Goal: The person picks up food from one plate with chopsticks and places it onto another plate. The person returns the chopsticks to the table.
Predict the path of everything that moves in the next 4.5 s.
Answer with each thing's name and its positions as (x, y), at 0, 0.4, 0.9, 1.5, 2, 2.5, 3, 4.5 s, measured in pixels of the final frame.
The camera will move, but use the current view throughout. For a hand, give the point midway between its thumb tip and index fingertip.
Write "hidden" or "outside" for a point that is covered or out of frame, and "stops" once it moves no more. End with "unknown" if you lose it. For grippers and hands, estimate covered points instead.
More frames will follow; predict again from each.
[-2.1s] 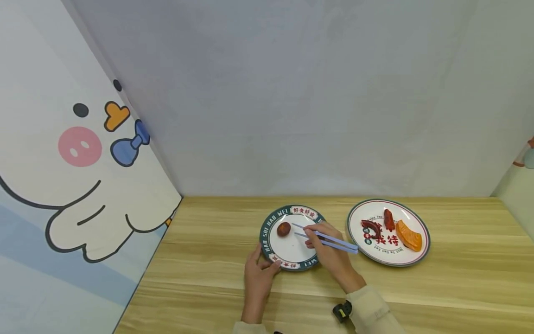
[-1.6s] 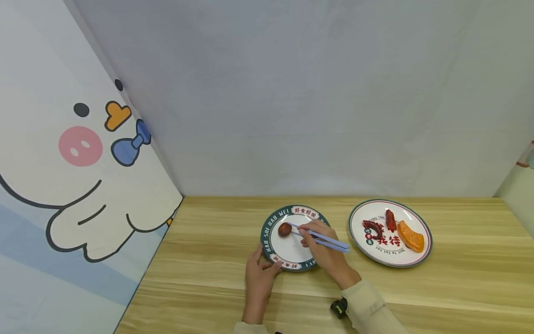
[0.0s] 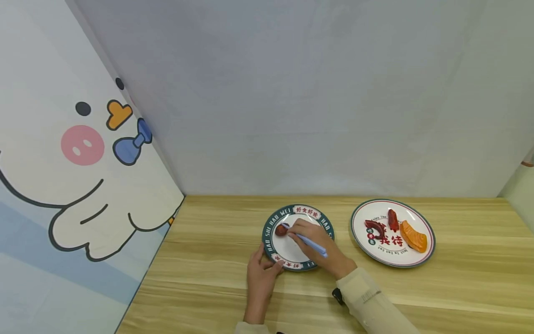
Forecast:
light blue chopsticks: (305, 239) (307, 237) (308, 237) (309, 235) (321, 232) (330, 233) (344, 235) (368, 241)
round brown food piece: (281, 229) (280, 231) (277, 235) (279, 234) (280, 233) (286, 231) (297, 228) (316, 228)
right hand: (283, 232) (284, 229) (282, 229) (285, 225) (299, 221) (307, 220) (320, 220) (340, 222)

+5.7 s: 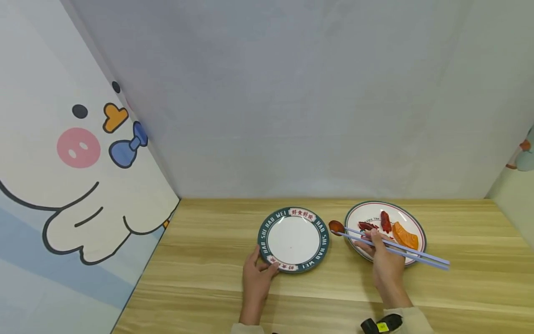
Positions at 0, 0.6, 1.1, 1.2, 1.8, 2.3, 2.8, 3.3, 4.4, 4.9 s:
light blue chopsticks: (389, 247) (402, 250) (415, 254) (416, 255) (435, 261) (439, 262) (438, 260) (440, 261) (440, 256) (411, 258)
round brown food piece: (336, 227) (350, 227) (361, 229) (363, 230) (376, 235) (381, 236) (381, 239) (375, 242) stops
right hand: (364, 222) (374, 225) (384, 229) (386, 230) (398, 234) (401, 234) (398, 234) (399, 235) (398, 229) (368, 235)

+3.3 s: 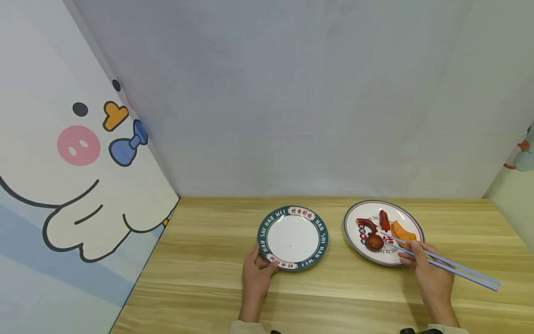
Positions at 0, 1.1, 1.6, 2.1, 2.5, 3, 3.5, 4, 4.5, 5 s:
light blue chopsticks: (437, 261) (437, 255) (409, 258) (382, 261) (375, 263) (368, 266) (358, 275) (351, 282) (345, 288) (345, 291)
right hand: (398, 234) (396, 229) (367, 234) (347, 242) (340, 245) (337, 249) (331, 255) (327, 261) (323, 265) (326, 267)

